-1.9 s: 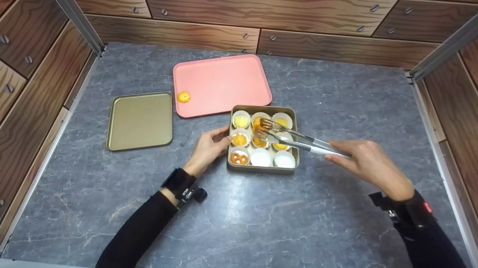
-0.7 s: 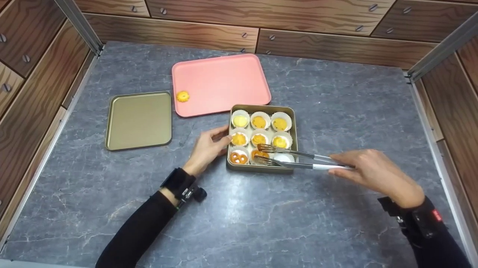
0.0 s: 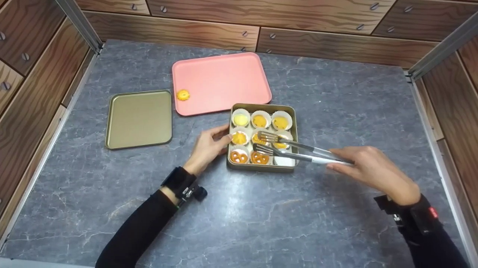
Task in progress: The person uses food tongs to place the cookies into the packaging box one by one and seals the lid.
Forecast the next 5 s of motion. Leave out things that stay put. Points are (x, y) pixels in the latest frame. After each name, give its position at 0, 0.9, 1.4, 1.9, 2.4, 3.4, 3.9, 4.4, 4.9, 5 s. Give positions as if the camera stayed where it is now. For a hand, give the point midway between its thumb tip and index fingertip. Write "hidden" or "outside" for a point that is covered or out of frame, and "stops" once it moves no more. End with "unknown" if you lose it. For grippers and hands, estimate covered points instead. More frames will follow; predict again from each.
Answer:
metal food tongs: (305, 153) (275, 115) (248, 100) (234, 97) (225, 98) (216, 96) (217, 96) (226, 96) (233, 94) (236, 95)
round yellow cookie: (183, 95) (183, 95) (183, 95) (183, 95) (183, 95) (183, 93) (185, 93) (194, 91) (197, 88) (199, 88)
right hand: (331, 163) (298, 127) (276, 117) (260, 111) (250, 111) (239, 108) (239, 108) (249, 110) (258, 111) (260, 112)

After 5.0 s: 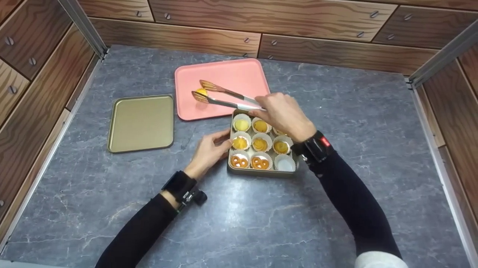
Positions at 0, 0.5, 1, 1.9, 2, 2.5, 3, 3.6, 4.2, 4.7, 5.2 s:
metal food tongs: (238, 100) (250, 107) (271, 117) (307, 139) (311, 142) (327, 154) (339, 163) (336, 161) (334, 150) (341, 123) (347, 126)
round yellow cookie: (201, 93) (210, 96) (227, 104) (261, 125) (264, 129) (276, 142) (285, 155) (284, 160) (280, 165) stops
right hand: (261, 117) (274, 125) (294, 134) (331, 152) (335, 155) (352, 165) (365, 171) (361, 168) (358, 160) (359, 140) (360, 143)

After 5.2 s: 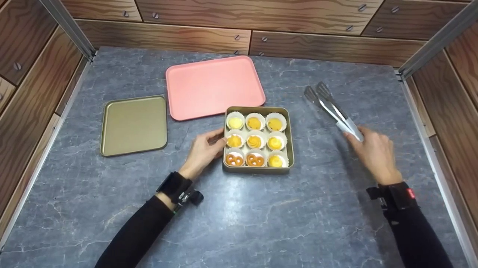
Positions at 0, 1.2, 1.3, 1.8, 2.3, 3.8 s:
metal food tongs: (339, 120) (333, 128) stops
left hand: (233, 138) (233, 138) (233, 138) (233, 138) (199, 126) unknown
right hand: (353, 136) (343, 145) (343, 147) (345, 142) (335, 138) (317, 142)

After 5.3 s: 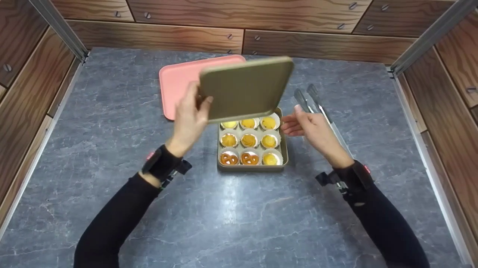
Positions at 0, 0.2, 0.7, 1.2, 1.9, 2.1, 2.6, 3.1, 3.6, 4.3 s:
square gold tin lid: (245, 89) (258, 100) (263, 119) (259, 120) (253, 131) (253, 132) stops
left hand: (217, 97) (228, 105) (236, 118) (226, 114) (229, 127) (229, 129) stops
right hand: (294, 119) (297, 118) (297, 118) (296, 119) (289, 128) (288, 129) (287, 134) (287, 133) (288, 132) (287, 140)

